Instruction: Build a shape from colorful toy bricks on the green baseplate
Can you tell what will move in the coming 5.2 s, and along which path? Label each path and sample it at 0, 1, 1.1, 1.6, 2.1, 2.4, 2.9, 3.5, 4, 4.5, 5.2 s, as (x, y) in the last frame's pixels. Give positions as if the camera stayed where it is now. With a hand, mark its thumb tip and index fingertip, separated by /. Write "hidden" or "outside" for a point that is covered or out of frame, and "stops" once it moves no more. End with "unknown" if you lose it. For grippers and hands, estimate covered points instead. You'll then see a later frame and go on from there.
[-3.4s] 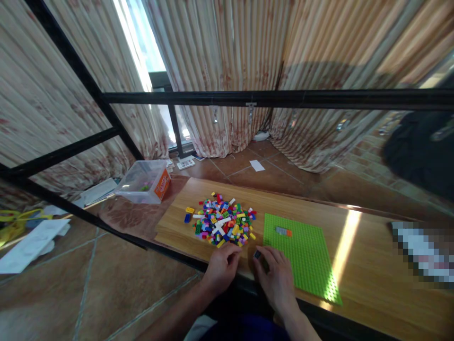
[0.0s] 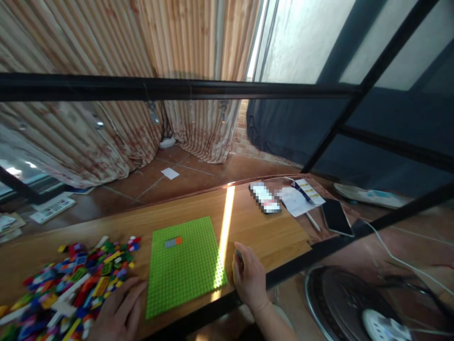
gray toy brick: (239, 257) (230, 242) (218, 231) (193, 229) (199, 228) (198, 228) (197, 231) (194, 239) (192, 240) (194, 240) hidden
right hand: (237, 258)/(233, 245) (227, 241)/(226, 229) (214, 234)/(216, 221) (191, 233)/(189, 225) (197, 233)/(195, 222) (198, 231)/(194, 222) (198, 234)/(194, 227) (198, 240)/(191, 237) (195, 241)/(188, 233) (199, 238)/(196, 234) (196, 239)/(193, 239)

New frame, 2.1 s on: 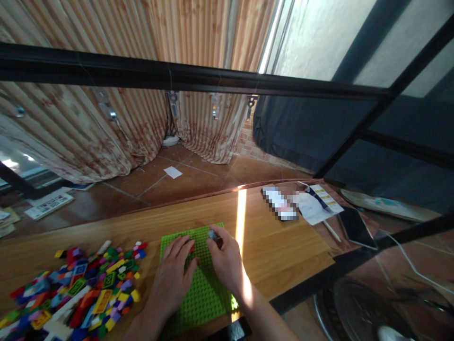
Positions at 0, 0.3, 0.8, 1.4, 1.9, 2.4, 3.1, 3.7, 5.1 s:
gray toy brick: (212, 235) (212, 235) (211, 238) (206, 247) (204, 247) (205, 247) hidden hidden (206, 244)
left hand: (194, 256)/(195, 243) (191, 254)/(195, 245) (188, 252)/(192, 245) (179, 264)/(188, 244) (184, 263)/(190, 246) (196, 266)/(198, 248) (205, 267)/(204, 249) (202, 265)/(203, 248) (199, 265)/(203, 247)
right hand: (211, 240)/(208, 227) (213, 239)/(207, 227) (212, 242)/(207, 233) (211, 248)/(202, 244) (207, 249)/(199, 240) (211, 246)/(207, 241) (208, 246)/(204, 246) (207, 245)/(204, 246) (209, 242)/(204, 244)

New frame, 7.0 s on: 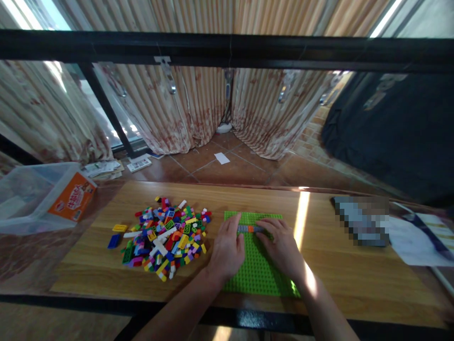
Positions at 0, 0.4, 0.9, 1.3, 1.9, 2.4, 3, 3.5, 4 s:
left hand: (239, 236)/(240, 215) (240, 234)/(242, 217) (243, 236)/(247, 220) (242, 236)/(248, 221) (241, 229)/(241, 218) (246, 229)/(245, 225) (245, 230)/(245, 230) (245, 231)/(247, 227) (240, 230)/(243, 221)

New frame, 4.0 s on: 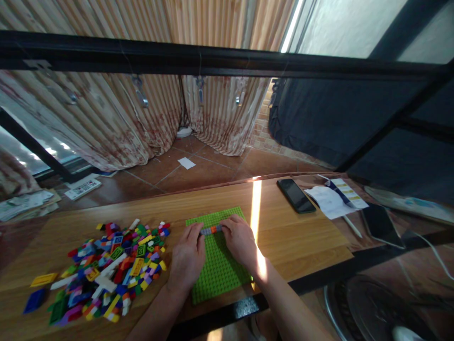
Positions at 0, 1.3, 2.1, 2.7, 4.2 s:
left hand: (201, 235)/(204, 225) (206, 242)/(212, 230) (206, 241)/(213, 230) (205, 243)/(216, 229) (204, 248)/(216, 231)

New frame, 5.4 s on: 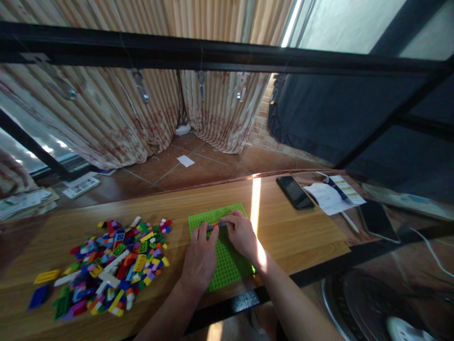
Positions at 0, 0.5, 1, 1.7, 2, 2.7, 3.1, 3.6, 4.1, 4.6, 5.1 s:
right hand: (229, 222)/(219, 222) (229, 221)/(219, 221) (228, 220)/(220, 221) (219, 226)/(214, 223) stops

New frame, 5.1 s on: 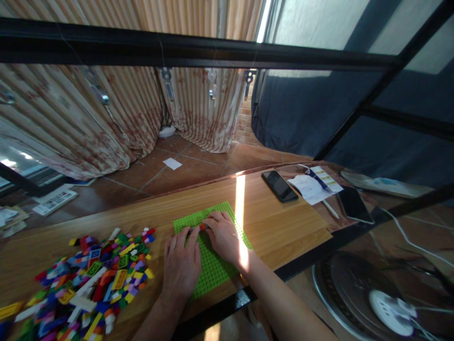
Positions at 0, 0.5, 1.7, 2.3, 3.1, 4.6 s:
gray toy brick: hidden hidden hidden (207, 225) (207, 225) (202, 234)
left hand: (195, 242)/(198, 229) (195, 243)/(198, 229) (195, 243)/(198, 229) (194, 243)/(198, 229) (196, 244)/(199, 230) (124, 240)/(123, 227)
right hand: (207, 228)/(201, 226) (207, 228)/(201, 226) (207, 229)/(201, 226) (212, 227)/(202, 225) (216, 226)/(204, 225) (170, 265)/(167, 261)

